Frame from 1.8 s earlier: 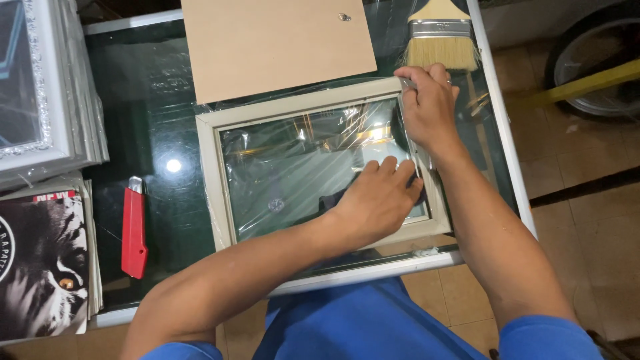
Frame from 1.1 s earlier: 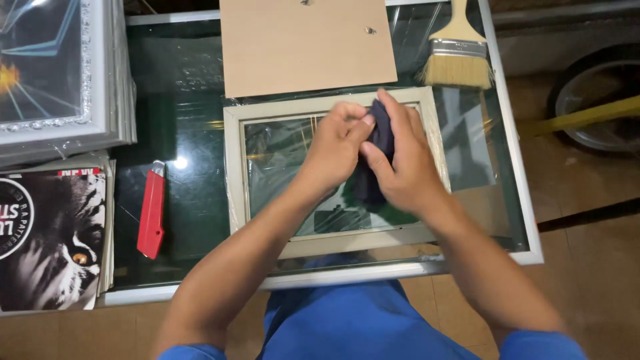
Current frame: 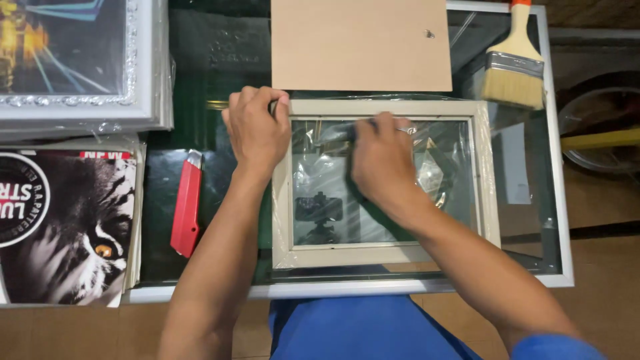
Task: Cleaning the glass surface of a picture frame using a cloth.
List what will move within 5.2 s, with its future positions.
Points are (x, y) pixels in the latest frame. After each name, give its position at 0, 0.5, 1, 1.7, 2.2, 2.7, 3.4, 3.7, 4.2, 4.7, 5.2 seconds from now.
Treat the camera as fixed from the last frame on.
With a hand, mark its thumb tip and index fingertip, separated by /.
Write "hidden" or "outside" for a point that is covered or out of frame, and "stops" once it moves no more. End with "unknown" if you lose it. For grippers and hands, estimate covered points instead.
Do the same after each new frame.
dark navy cloth: (362, 145) (313, 205) (437, 169) (437, 152) (315, 135) (493, 233) (433, 187) (348, 164) (443, 149) (317, 189) (322, 126)
right hand: (359, 143)/(357, 125) (317, 222)/(294, 204) (423, 183)/(440, 146) (437, 164)/(437, 135) (315, 156)/(302, 131) (504, 238)/(484, 233) (432, 188)/(428, 164) (342, 178)/(342, 151) (438, 158)/(448, 138) (313, 207)/(301, 197) (312, 140)/(308, 134)

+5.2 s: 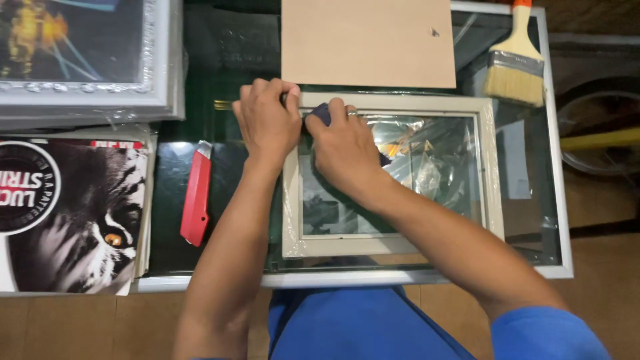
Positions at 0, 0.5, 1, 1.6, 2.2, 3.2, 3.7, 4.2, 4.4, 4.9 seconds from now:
dark navy cloth: (328, 120) (482, 151) (456, 209) (454, 146) (449, 138) (443, 168) (337, 158) (336, 132) (324, 124) (439, 172)
right hand: (318, 134)/(314, 127) (486, 134)/(474, 126) (465, 218)/(442, 205) (455, 147)/(458, 136) (452, 144)/(458, 137) (453, 151)/(455, 136) (342, 154)/(334, 129) (328, 145)/(321, 124) (317, 139)/(304, 125) (439, 175)/(446, 152)

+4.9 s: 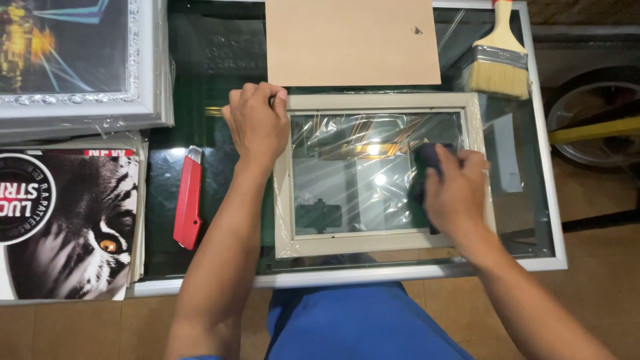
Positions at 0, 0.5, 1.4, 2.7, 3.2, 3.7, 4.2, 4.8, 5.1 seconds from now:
dark navy cloth: (430, 170) (385, 139) (316, 210) (396, 148) (435, 165) (449, 167) (431, 161) (420, 181) (411, 181)
left hand: (283, 96)/(281, 98) (284, 96)/(282, 99) (283, 91)/(281, 94) (390, 145)/(384, 131) (452, 152)/(453, 142) (457, 165)/(457, 123) (416, 187)/(405, 149) (403, 179)/(414, 160) (388, 179)/(396, 152)
right hand: (430, 172)/(436, 150) (387, 147)/(382, 134) (322, 227)/(306, 221) (470, 115)/(471, 97) (467, 113)/(465, 94) (489, 112)/(498, 91) (451, 154)/(452, 125) (546, 194)/(426, 108) (428, 180)/(428, 168)

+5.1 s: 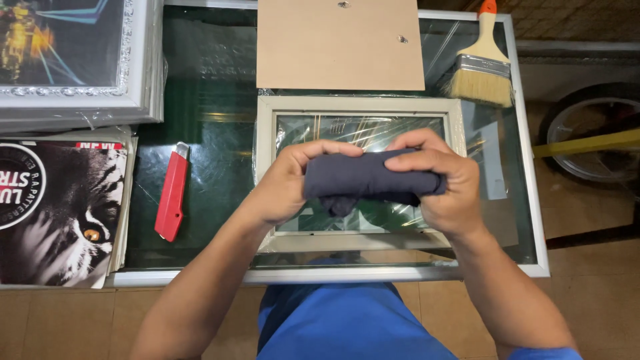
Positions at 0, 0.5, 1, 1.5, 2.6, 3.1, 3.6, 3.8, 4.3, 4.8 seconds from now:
dark navy cloth: (370, 177) (367, 139) (391, 159) (429, 133) (425, 153) (326, 134) (431, 148) (445, 216) (283, 207) (432, 207)
left hand: (346, 175)/(356, 149) (349, 165)/(329, 137) (402, 190)/(366, 118) (261, 107)/(260, 95) (265, 102)/(264, 99) (269, 103)/(267, 100) (268, 104)/(265, 104) (265, 102)/(265, 101) stops
right hand: (385, 177)/(387, 165) (443, 165)/(414, 120) (407, 147)/(403, 127) (425, 147)/(439, 127) (424, 157)/(430, 139) (327, 140)/(325, 127) (432, 159)/(435, 153) (447, 233)/(440, 215) (286, 225)/(279, 213) (435, 221)/(423, 208)

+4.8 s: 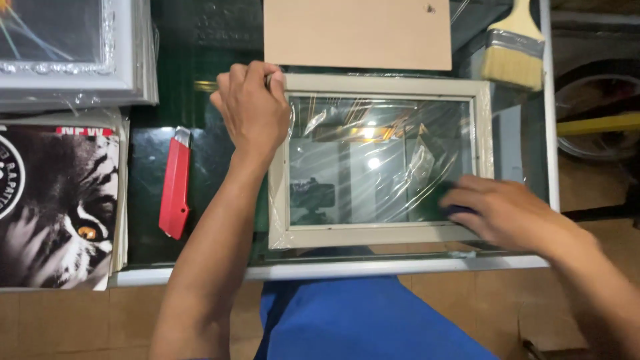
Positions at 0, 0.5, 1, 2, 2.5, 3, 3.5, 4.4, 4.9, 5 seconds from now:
dark navy cloth: (458, 202) (361, 182) (304, 133) (301, 191) (307, 104) (470, 129) (464, 182) (324, 122) (309, 202) (302, 135)
right hand: (461, 217)/(448, 202) (354, 178)/(351, 152) (303, 156)/(306, 120) (315, 207)/(296, 193) (309, 125)/(296, 105) (475, 129)/(467, 117) (477, 197)/(456, 182) (325, 139)/(317, 117) (327, 223)/(305, 211) (313, 152)/(295, 136)

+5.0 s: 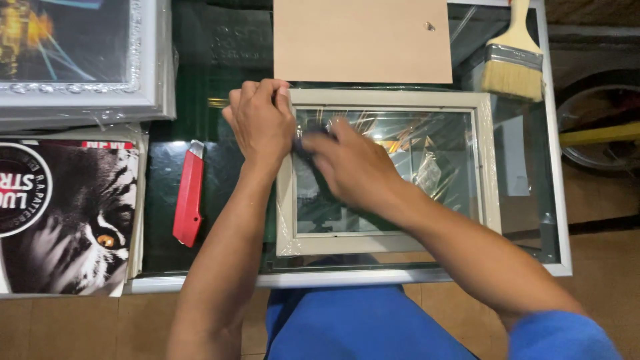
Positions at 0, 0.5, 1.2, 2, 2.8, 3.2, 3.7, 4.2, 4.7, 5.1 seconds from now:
dark navy cloth: (312, 145) (463, 128) (427, 135) (357, 149) (416, 148) (410, 147) (399, 156) (363, 176) (442, 175) (466, 113)
left hand: (283, 92)/(285, 91) (286, 93)/(287, 92) (285, 90)/(284, 89) (343, 113)/(361, 141) (429, 123)/(411, 125) (428, 113)/(404, 115) (408, 143)/(394, 141) (380, 145)/(355, 149) (470, 170)/(458, 163) (454, 115)/(458, 108)
right hand: (322, 161)/(306, 147) (467, 136)/(463, 123) (424, 144)/(434, 124) (362, 120)/(367, 86) (477, 113)/(476, 91) (477, 113)/(473, 91) (477, 110)/(472, 92) (473, 111)/(468, 92) (475, 109)/(472, 91) (478, 115)/(471, 92)

